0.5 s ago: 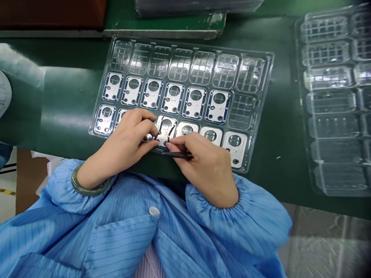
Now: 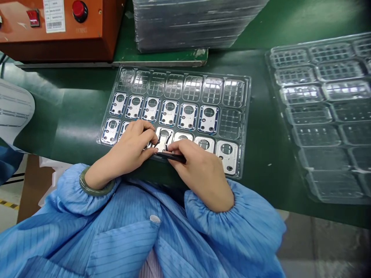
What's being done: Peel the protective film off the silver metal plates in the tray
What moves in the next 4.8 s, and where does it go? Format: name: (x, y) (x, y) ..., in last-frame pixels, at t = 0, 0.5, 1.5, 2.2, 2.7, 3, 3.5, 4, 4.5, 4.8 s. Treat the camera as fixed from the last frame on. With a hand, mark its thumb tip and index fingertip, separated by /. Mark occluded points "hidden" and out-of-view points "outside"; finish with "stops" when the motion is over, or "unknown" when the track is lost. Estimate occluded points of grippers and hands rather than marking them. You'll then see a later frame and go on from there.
silver metal plate with camera holes: (164, 139) (178, 134) (195, 130) (185, 134) (172, 144) (169, 146) (165, 149) stops
black tweezers: (172, 156) (198, 168) (212, 174) (203, 173) (196, 178) (194, 180) (192, 182) (190, 184) (188, 191) (185, 194)
thin blue adhesive frame film: (162, 144) (175, 145) (187, 142) (182, 138) (172, 146) hidden hidden hidden hidden hidden
left hand: (151, 146)/(154, 144) (156, 148)/(163, 140) (165, 152)/(173, 128) (172, 145)/(172, 143) (164, 143)/(163, 145) (162, 143)/(164, 140) (156, 145)/(162, 139) (152, 146)/(162, 141) (153, 141)/(159, 142) (155, 139)/(160, 142)
right hand: (173, 154)/(170, 153) (182, 153)/(182, 151) (189, 152)/(194, 150) (183, 154)/(185, 152) (177, 158)/(177, 158) (175, 162)/(176, 162) (173, 164)/(173, 164) (173, 166)/(171, 167) (171, 169)/(169, 167) (174, 169)/(170, 165)

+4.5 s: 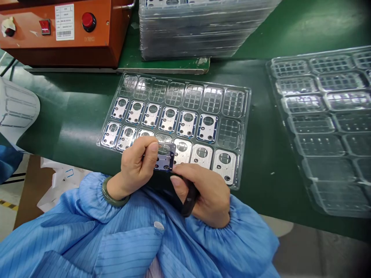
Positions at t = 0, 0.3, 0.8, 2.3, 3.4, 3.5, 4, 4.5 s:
silver metal plate with camera holes: (165, 157) (165, 157) (163, 157) (172, 180) (169, 171) (170, 170) (172, 173) (166, 157)
black tweezers: (189, 198) (186, 201) (196, 191) (204, 182) (194, 185) (196, 184) (209, 185) (195, 187)
left hand: (155, 146)/(161, 148) (157, 145)/(162, 147) (154, 143)/(160, 149) (174, 159)/(169, 170) (160, 157)/(169, 164) (162, 156)/(171, 162) (172, 158)/(172, 164) (161, 141)/(163, 145)
right hand: (172, 175)/(170, 173) (175, 175)/(171, 171) (175, 171)/(175, 170) (181, 164)/(183, 176) (173, 168)/(178, 176) (175, 167)/(181, 176) (184, 165)/(183, 173) (177, 173)/(177, 177)

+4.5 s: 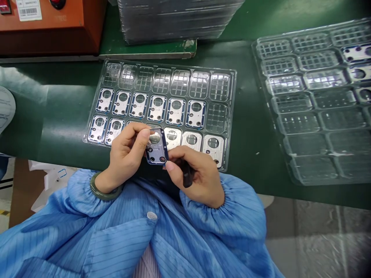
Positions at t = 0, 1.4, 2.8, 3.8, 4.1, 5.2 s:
silver metal plate with camera holes: (156, 146) (150, 162) (163, 160) (162, 160) (162, 159) (169, 168)
black tweezers: (186, 173) (196, 176) (212, 176) (215, 168) (212, 169) (225, 168)
left hand: (149, 131)/(153, 135) (155, 135)/(166, 141) (170, 166)/(186, 145) (166, 153)/(184, 145) (167, 152)/(178, 146) (159, 156)/(167, 157)
right hand: (168, 162)/(168, 166) (172, 159)/(167, 159) (175, 161)/(176, 172) (177, 154)/(175, 163) (178, 155)/(175, 161) (184, 153)/(182, 153)

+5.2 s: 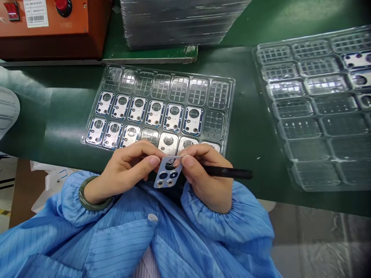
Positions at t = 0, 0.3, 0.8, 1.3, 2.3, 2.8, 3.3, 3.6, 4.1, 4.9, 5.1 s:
silver metal plate with camera holes: (169, 171) (171, 171) (172, 169) (171, 168) (173, 163) (175, 162) (176, 161) (166, 160) (163, 159) (144, 140) (140, 136)
black tweezers: (225, 172) (219, 164) (215, 156) (214, 157) (221, 150) (222, 148) (224, 147) (213, 154) (208, 156) (207, 160) (202, 161)
left hand: (159, 160)/(167, 160) (163, 160)/(166, 163) (162, 156)/(165, 159) (165, 158)/(161, 154) (167, 170)/(166, 165) (171, 171)/(165, 165) (170, 169)/(164, 159) (167, 155)/(158, 152) (162, 149)/(159, 153) (144, 129)/(140, 131) (147, 134)/(143, 134)
right hand: (184, 157)/(182, 157) (181, 153)/(180, 154) (179, 148)/(179, 151) (179, 148)/(178, 151) (185, 142)/(183, 146) (185, 142)/(183, 146) (186, 141)/(185, 145) (177, 145)/(178, 146) (172, 147)/(173, 151) (180, 145)/(174, 145) (176, 147)/(171, 149)

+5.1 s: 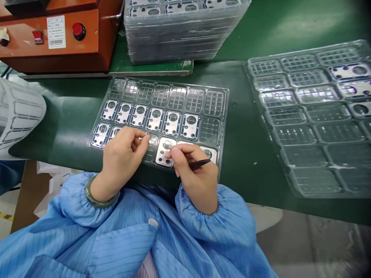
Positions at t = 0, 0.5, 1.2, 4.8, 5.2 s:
silver metal plate with camera holes: (141, 141) (157, 142) (150, 144) (137, 138) hidden
black tweezers: (198, 164) (198, 166) (197, 162) hidden (55, 137)
left hand: (147, 139)/(144, 139) (150, 161)/(152, 153) (150, 165)/(156, 154) (21, 146)/(25, 148) (31, 139)/(34, 145)

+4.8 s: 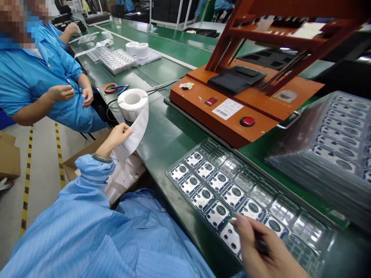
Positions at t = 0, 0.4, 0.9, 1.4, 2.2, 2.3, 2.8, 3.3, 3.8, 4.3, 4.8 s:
black tweezers: hidden (172, 160) (156, 110) (157, 110) (138, 117) (136, 118) (149, 119) (120, 156) (121, 158) (121, 162) (139, 163)
roll of white sticker backing tape: (133, 104) (134, 105) (135, 105) (134, 104) (130, 106) (129, 106) stops
left hand: (133, 131)/(131, 132) (142, 133)/(138, 136) (144, 128)/(142, 130) (143, 116)/(146, 115) (137, 116)/(138, 116) (135, 114)/(136, 116) (84, 130)/(85, 128) (79, 150)/(77, 148) (60, 151)/(60, 148) unknown

